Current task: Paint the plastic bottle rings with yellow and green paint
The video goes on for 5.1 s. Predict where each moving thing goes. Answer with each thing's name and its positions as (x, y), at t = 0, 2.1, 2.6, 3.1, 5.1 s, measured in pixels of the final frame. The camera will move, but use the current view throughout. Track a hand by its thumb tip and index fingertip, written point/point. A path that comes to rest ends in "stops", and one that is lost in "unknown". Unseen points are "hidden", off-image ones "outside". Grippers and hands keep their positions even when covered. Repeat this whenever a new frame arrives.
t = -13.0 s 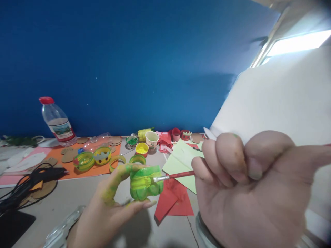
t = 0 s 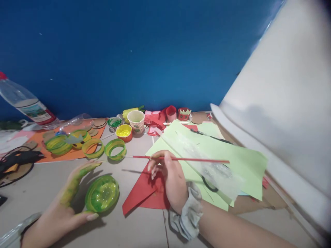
red-handled paintbrush: (175, 159) (167, 154) (166, 154) (163, 153) (153, 163)
yellow and green plastic bottle ring: (93, 149) (93, 149) (93, 149) (91, 226) (110, 212)
left hand: (96, 205)/(92, 166) (89, 166)/(90, 143) (89, 150)/(100, 139) outside/(82, 194) (100, 229)/(115, 200)
right hand: (166, 150)/(153, 157) (163, 145)/(155, 155) (163, 147)/(155, 154) (165, 140)/(166, 153) (149, 157)/(152, 166)

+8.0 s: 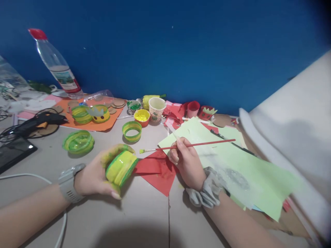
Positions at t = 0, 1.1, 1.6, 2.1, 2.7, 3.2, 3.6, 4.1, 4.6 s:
red-handled paintbrush: (187, 145) (189, 146) (187, 144) (175, 151) (179, 154) (181, 155) (185, 153) (186, 156) (194, 153)
yellow and green plastic bottle ring: hidden (100, 151) (118, 161) (123, 166) (124, 166) (125, 164) (127, 161) stops
right hand: (177, 138)/(177, 149) (179, 135)/(175, 148) (187, 133)/(177, 138) (173, 144)/(166, 151) (167, 150)/(162, 156) (167, 149)/(164, 156) (167, 150)/(168, 157) (171, 148)/(171, 156) (174, 148)/(174, 157)

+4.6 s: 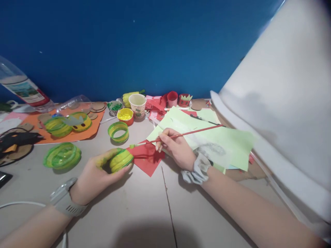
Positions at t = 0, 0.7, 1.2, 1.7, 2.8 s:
red-handled paintbrush: (176, 136) (172, 143) (174, 139) (172, 131) (137, 0)
yellow and green plastic bottle ring: (121, 161) (120, 160) (120, 159) (116, 154) (115, 154)
left hand: (130, 164)/(127, 153) (130, 164)/(127, 154) (129, 164)/(126, 153) (122, 164)/(117, 151) (121, 163)/(111, 154)
right hand: (158, 136)/(160, 144) (155, 137)/(158, 146) (154, 138)/(158, 147) (162, 124)/(159, 135) (117, 18)/(129, 45)

